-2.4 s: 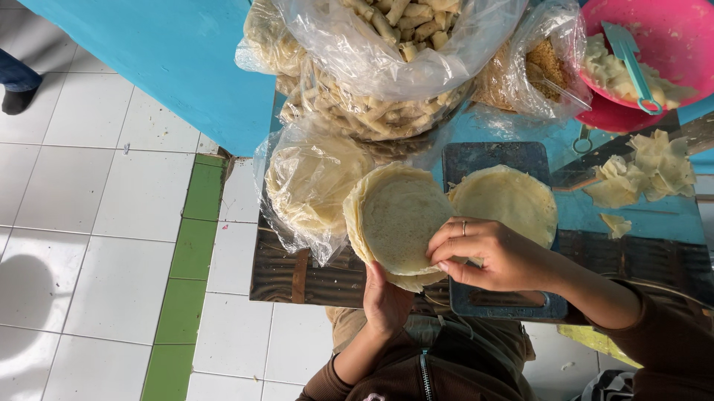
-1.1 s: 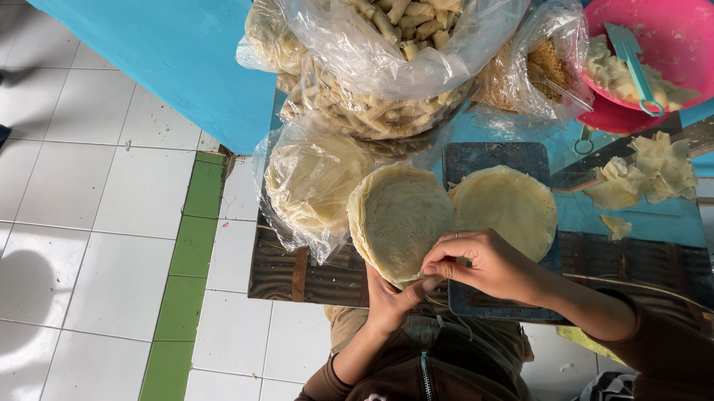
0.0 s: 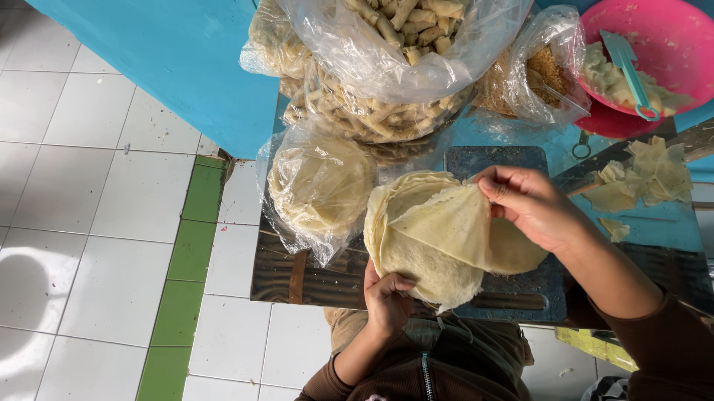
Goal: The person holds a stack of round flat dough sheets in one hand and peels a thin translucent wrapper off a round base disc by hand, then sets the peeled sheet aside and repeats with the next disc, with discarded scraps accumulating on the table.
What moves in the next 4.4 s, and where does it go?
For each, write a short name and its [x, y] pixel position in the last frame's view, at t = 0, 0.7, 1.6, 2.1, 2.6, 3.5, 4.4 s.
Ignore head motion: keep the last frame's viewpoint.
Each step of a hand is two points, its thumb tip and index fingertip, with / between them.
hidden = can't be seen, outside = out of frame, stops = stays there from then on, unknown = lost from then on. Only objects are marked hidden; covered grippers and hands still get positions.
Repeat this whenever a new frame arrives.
stack of round dough sheets: [415, 247] [434, 269] [389, 227] [385, 229] [400, 226] [407, 226] [407, 224]
thin round dough sheet: [448, 226] [480, 209] [525, 229] [500, 223] [510, 207] stops
thin round dough sheet: hidden hidden [393, 227] [388, 230] [404, 227] [412, 225] [412, 221]
left hand: [405, 284]/[396, 241] [393, 287]/[397, 264] [377, 274]/[368, 256] [373, 278]/[363, 249] [385, 276]/[378, 235] [434, 277]/[403, 241] [419, 277]/[392, 243]
right hand: [487, 185]/[478, 189] [515, 148]/[527, 138] [552, 173]/[552, 164] [502, 173]/[507, 166] [448, 269]/[449, 257] [439, 273]/[441, 262] [438, 262]/[426, 253]

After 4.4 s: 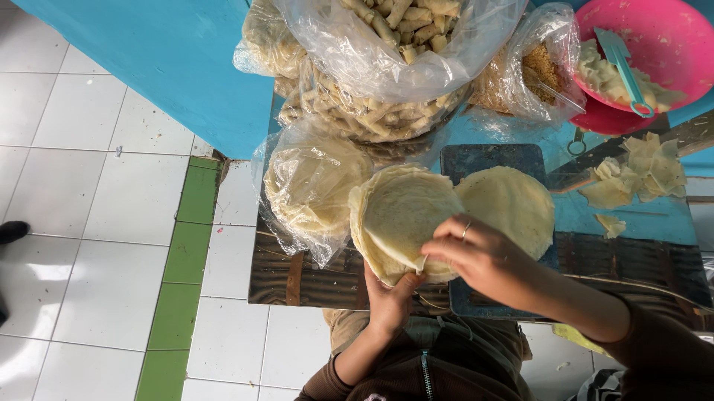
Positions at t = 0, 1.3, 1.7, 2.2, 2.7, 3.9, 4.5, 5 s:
stack of round dough sheets: [404, 223] [411, 232] [413, 238] [402, 242] [405, 242] [392, 237] [390, 237] [401, 231]
thin round dough sheet: [409, 219] [418, 218] [426, 234] [444, 217] [504, 205] [499, 220] stops
thin round dough sheet: hidden hidden hidden hidden [410, 245] [396, 240] [394, 240] [405, 235]
left hand: [417, 275]/[390, 242] [405, 268]/[394, 239] [399, 265]/[394, 245] [363, 251]/[381, 229] [363, 258]/[377, 235] [356, 261]/[369, 237] [355, 260]/[367, 238] [351, 261]/[375, 233]
right hand: [436, 260]/[424, 251] [417, 252]/[420, 237] [429, 241]/[437, 224] [471, 197]/[467, 196] [558, 173]/[562, 173] [502, 181]/[504, 171] [488, 214]/[501, 211] [480, 212]/[481, 204]

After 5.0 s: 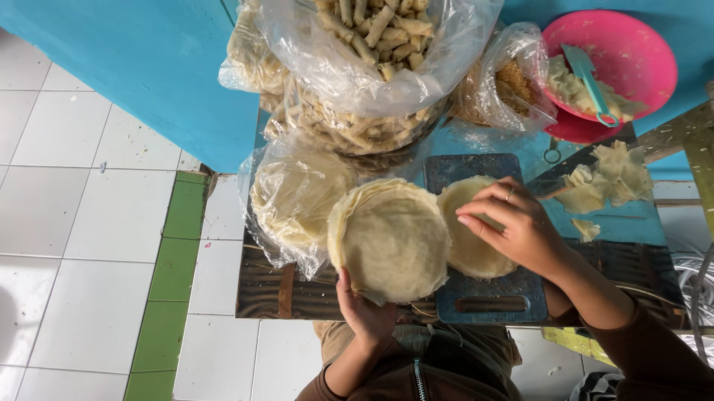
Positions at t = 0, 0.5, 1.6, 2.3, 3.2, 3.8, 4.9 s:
stack of round dough sheets: [389, 241] [388, 225] [396, 252] [401, 252] [377, 240] [384, 243] [395, 239]
thin round dough sheet: [393, 244] [386, 229] [407, 249] [485, 208] [481, 228] [476, 212] [476, 212]
thin round dough sheet: hidden hidden hidden hidden [381, 243] [388, 245] [397, 240]
left hand: [340, 272]/[364, 243] [358, 269]/[378, 239] [395, 273]/[387, 257] [378, 279]/[373, 254] [365, 275]/[360, 252] [360, 278]/[361, 253] [382, 283]/[379, 250]
right hand: [464, 220]/[464, 212] [396, 278]/[399, 268] [428, 235]/[427, 226] [557, 175]/[570, 164] [483, 195]/[481, 186] [465, 216]/[468, 202] [424, 284]/[417, 276]

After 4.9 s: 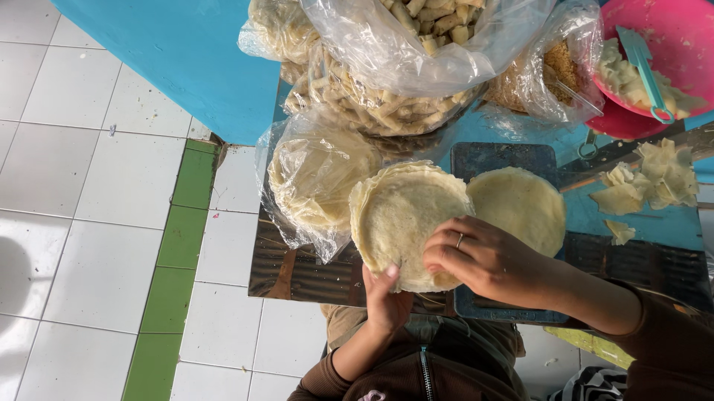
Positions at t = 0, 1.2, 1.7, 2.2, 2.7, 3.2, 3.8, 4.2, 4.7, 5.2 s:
stack of round dough sheets: [409, 225] [424, 227] [420, 231] [417, 226] [404, 226] [403, 230] [398, 231] [410, 248] [392, 241] [403, 257]
thin round dough sheet: [412, 226] [428, 224] [420, 227] [425, 238] [424, 236] [425, 239] [430, 233] [429, 248] [424, 229] [425, 225]
left hand: [394, 269]/[392, 235] [418, 270]/[412, 247] [411, 261]/[406, 241] [418, 270]/[407, 244] [414, 274]/[387, 237] [387, 259]/[388, 247] [372, 262]/[372, 235] [370, 309]/[391, 246] [363, 262]/[377, 233] [389, 293]/[393, 236]
right hand: [438, 274]/[433, 265] [440, 272]/[424, 258] [442, 235]/[444, 224] [424, 271]/[430, 233] [435, 254]/[446, 231] [436, 247]/[451, 240] [440, 224]/[441, 214] [427, 260]/[428, 248] [429, 234]/[440, 213] [426, 267]/[427, 258]

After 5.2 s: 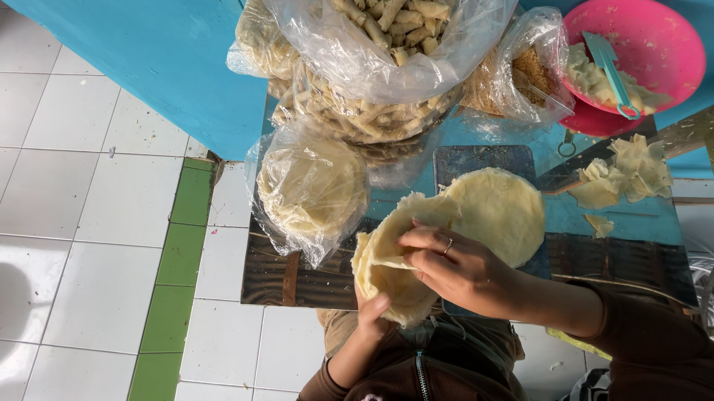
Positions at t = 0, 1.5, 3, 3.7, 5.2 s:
stack of round dough sheets: [396, 262] [364, 247] [380, 243] [372, 244] [386, 252]
thin round dough sheet: [414, 228] [417, 236] [491, 220] stops
left hand: [382, 298]/[386, 242] [345, 269]/[336, 249] [355, 264]/[349, 246] [342, 266]/[341, 245] [377, 294]/[359, 256]
right hand: [416, 270]/[416, 261] [429, 238]/[419, 209] [503, 186]/[497, 180] [482, 184]/[482, 165] [402, 269]/[406, 259]

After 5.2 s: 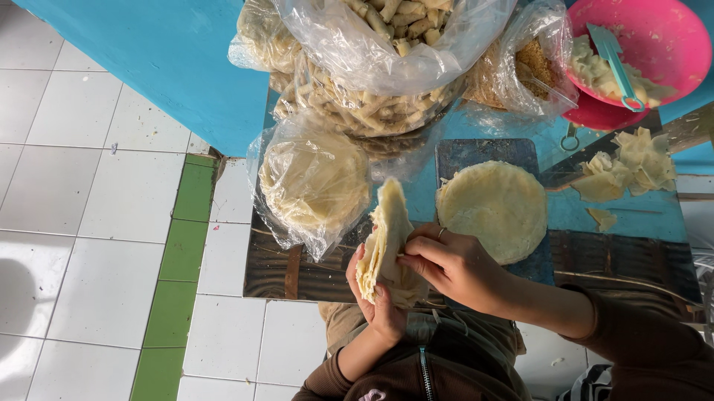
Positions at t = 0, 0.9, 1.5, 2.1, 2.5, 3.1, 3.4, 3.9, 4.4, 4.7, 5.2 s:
stack of round dough sheets: [388, 247] [371, 256] [390, 245] [401, 256] [389, 250] [380, 250] [386, 254] [388, 251] [371, 245] [391, 251] [371, 257]
left hand: [379, 289]/[361, 251] [358, 273]/[328, 234] [388, 285]/[356, 248] [411, 302]/[369, 249] [367, 265]/[368, 249] [370, 260]/[362, 233] [367, 261]/[372, 245] [369, 272]/[373, 242] [320, 258]/[339, 253] [352, 271]/[363, 259] [351, 256]/[345, 233]
right hand: [403, 263]/[408, 253] [396, 265]/[401, 260] [403, 254]/[409, 246] [406, 269]/[416, 253] [406, 255]/[418, 250] [404, 251]/[402, 240] [417, 264]/[412, 241] [395, 268]/[399, 253] [425, 260]/[428, 247] [400, 259]/[414, 227] [394, 257]/[402, 235]

